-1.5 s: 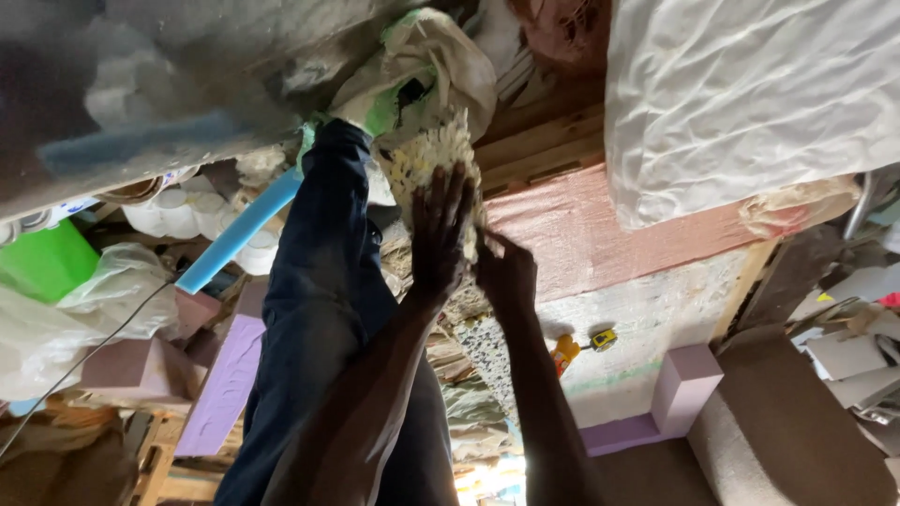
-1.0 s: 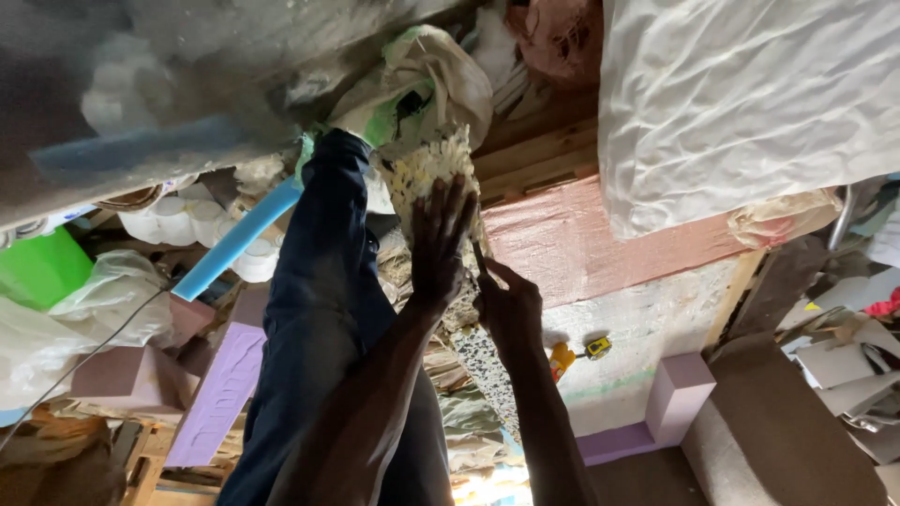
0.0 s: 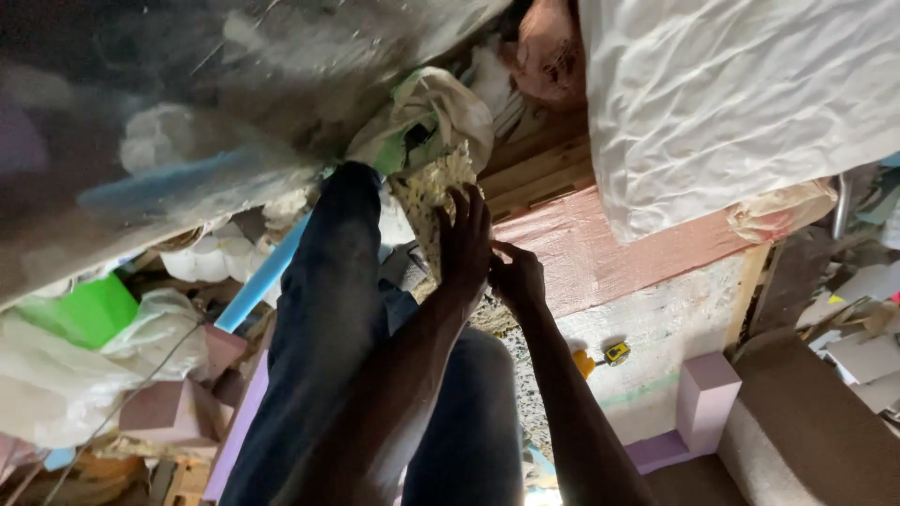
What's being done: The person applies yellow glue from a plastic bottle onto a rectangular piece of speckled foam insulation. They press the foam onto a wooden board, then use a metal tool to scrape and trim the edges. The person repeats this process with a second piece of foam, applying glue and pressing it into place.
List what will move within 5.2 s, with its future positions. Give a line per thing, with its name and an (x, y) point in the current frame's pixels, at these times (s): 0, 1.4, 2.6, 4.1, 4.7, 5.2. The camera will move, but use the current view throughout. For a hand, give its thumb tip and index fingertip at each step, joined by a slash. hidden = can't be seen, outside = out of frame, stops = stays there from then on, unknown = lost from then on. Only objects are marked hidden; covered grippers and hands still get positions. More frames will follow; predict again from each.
metal hacksaw blade: hidden (482, 258) (480, 261) (475, 265) (479, 272) (465, 269)
small square speckled foam block: (433, 190) (415, 190) (406, 194) (405, 196) (404, 190) (399, 191)
left hand: (483, 232)/(481, 202) (457, 185)/(457, 157) (454, 171)/(447, 160) (452, 172)/(442, 158) (442, 165)/(438, 152) (457, 178)/(443, 155)
right hand: (487, 255)/(487, 247) (479, 271)/(479, 297) (479, 274)/(482, 302) (467, 259)/(476, 279) (473, 292)/(492, 323) (463, 278)/(477, 311)

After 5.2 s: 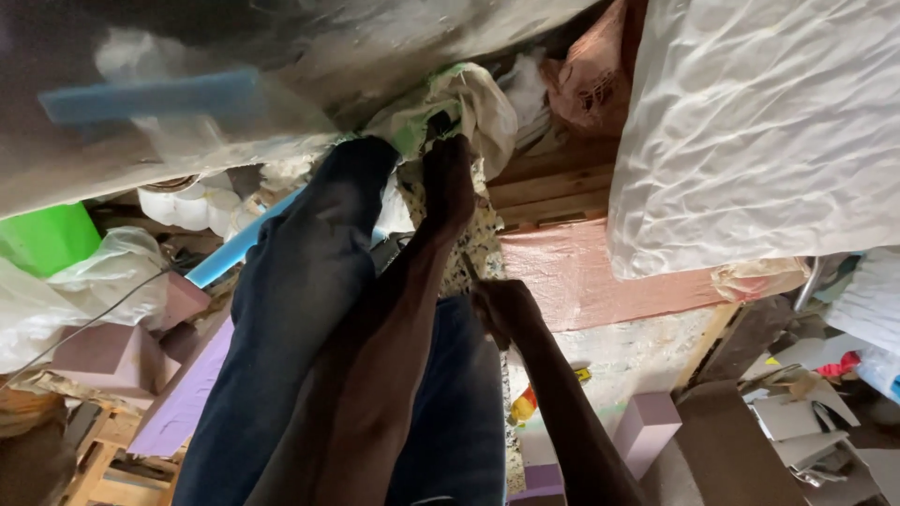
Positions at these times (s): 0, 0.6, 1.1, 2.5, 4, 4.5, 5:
metal hacksaw blade: (472, 275) (459, 265) (459, 285) (446, 278) hidden (450, 334) (431, 423)
small square speckled foam block: (422, 186) (474, 191) (476, 197) (471, 194) (512, 128) (535, 215) (583, 297)
left hand: (476, 182)/(469, 158) (487, 199)/(471, 154) (479, 183)/(468, 152) (482, 193)/(460, 133) (527, 113)/(493, 57) (584, 196)/(526, 141) (538, 324)/(564, 282)
right hand: (470, 285)/(476, 320) (452, 266)/(456, 286) (460, 284)/(470, 286) (438, 302)/(441, 322) (415, 337)/(417, 353) (450, 374)/(434, 404) (449, 423)/(429, 443)

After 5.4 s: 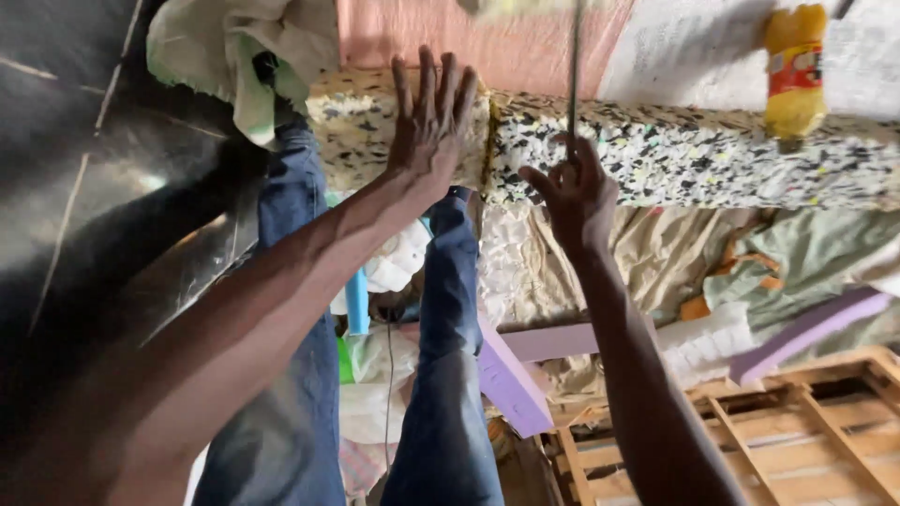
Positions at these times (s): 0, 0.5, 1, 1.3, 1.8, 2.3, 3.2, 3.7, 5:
metal hacksaw blade: (574, 77) (571, 92) (570, 64) outside (612, 71) (571, 73) (587, 56) hidden (558, 87)
left hand: (429, 125)/(474, 65) (437, 169)/(479, 99) (440, 145)/(486, 82) (443, 163)/(442, 114) (356, 158)/(292, 114) (388, 148)/(318, 105) (387, 136)/(303, 98) (398, 101)/(297, 90) (417, 108)/(293, 96)
right hand: (525, 166)/(558, 149) (529, 149)/(552, 124) (516, 154)/(555, 119) (618, 79)/(611, 89) (585, 124)/(588, 157) (550, 133)/(548, 158) (498, 163)/(559, 145) (496, 121)/(518, 91) (484, 157)/(518, 155)

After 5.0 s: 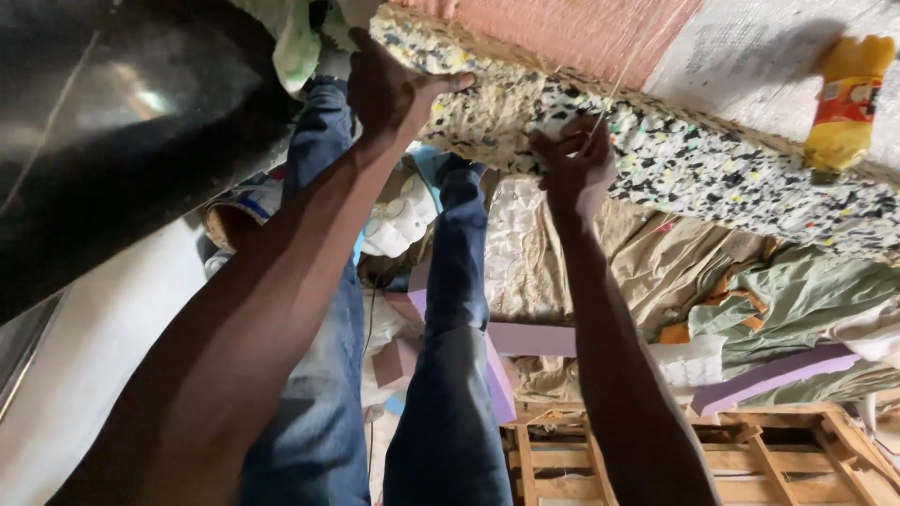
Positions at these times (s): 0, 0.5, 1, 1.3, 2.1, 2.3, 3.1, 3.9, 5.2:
metal hacksaw blade: (619, 80) (609, 87) (599, 94) (644, 16) (647, 54) (648, 62) (654, 56) (608, 56) (592, 46)
left hand: (465, 73)/(340, 32) (429, 96)/(422, 73) (455, 86)/(373, 36) (465, 101)/(396, 45) (481, 93)/(473, 94) (451, 95)/(448, 81) (479, 114)/(469, 107) (388, 122)/(350, 99) (396, 128)/(359, 48)
right hand: (525, 138)/(561, 142) (531, 136)/(568, 142) (525, 134)/(558, 137) (537, 143)/(569, 163) (564, 159)/(589, 172) (573, 145)/(598, 154) (583, 134)/(594, 162) (536, 109)/(537, 148) (534, 108)/(531, 144)

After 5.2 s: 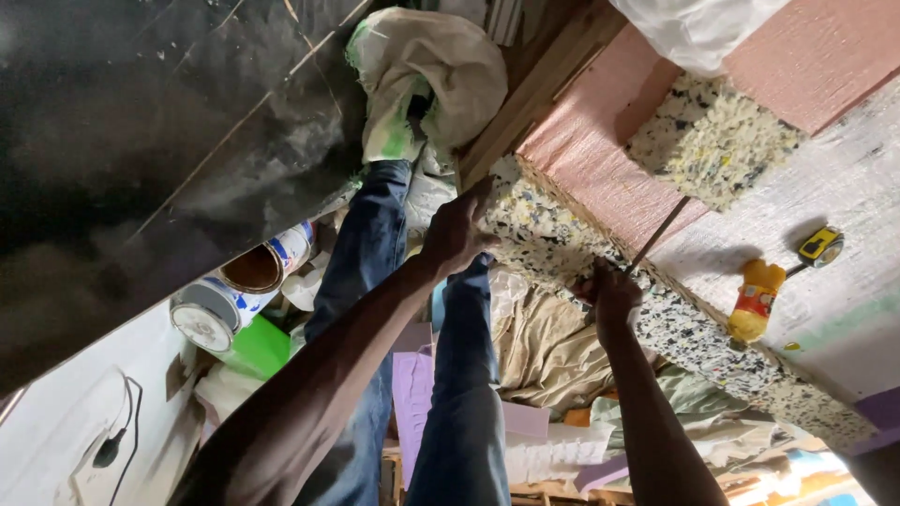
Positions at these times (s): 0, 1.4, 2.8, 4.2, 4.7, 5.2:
metal hacksaw blade: (657, 236) (667, 246) hidden hidden (713, 274) (697, 263)
left hand: (501, 245)/(491, 177) (508, 228)/(495, 149) (531, 242)/(520, 231) (631, 279)/(629, 268) (637, 330)/(643, 321) (607, 351)/(627, 324)
right hand: (600, 258)/(591, 282) (592, 281)/(602, 299) (651, 316)/(650, 328) (651, 313)/(650, 324) (677, 321)/(668, 332) (643, 312)/(650, 326)

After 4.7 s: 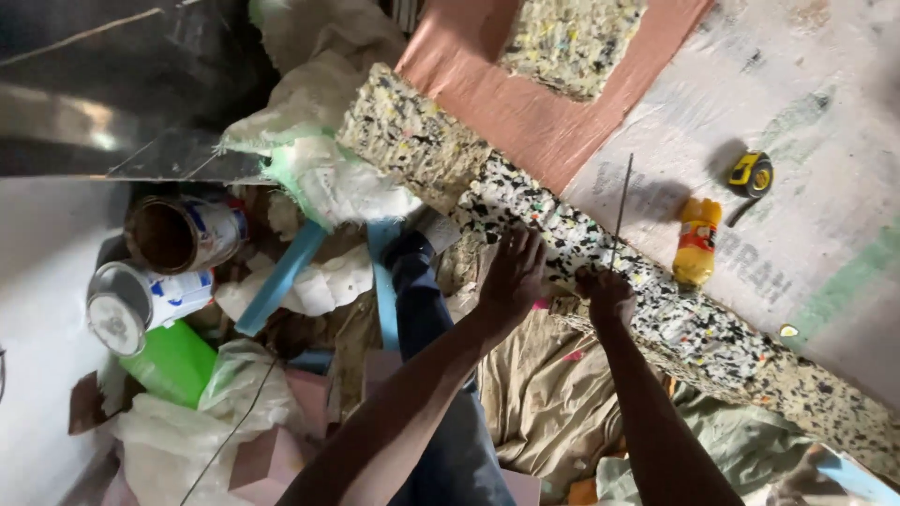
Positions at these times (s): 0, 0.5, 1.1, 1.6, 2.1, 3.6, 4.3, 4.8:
metal hacksaw blade: (622, 211) (616, 217) (614, 222) (636, 162) outside hidden hidden (749, 304)
large white pocket-spring cushion: outside outside outside outside outside (662, 293) (866, 376) (866, 376)
left hand: (541, 265)/(540, 248) (515, 295)/(530, 260) (525, 288)/(525, 269) outside outside unknown
right hand: (600, 273)/(595, 288) (573, 278)/(582, 292) (575, 297)/(587, 295) (563, 215)/(558, 234) (534, 84)/(539, 100) outside/(693, 504) outside (701, 338)/(694, 344)

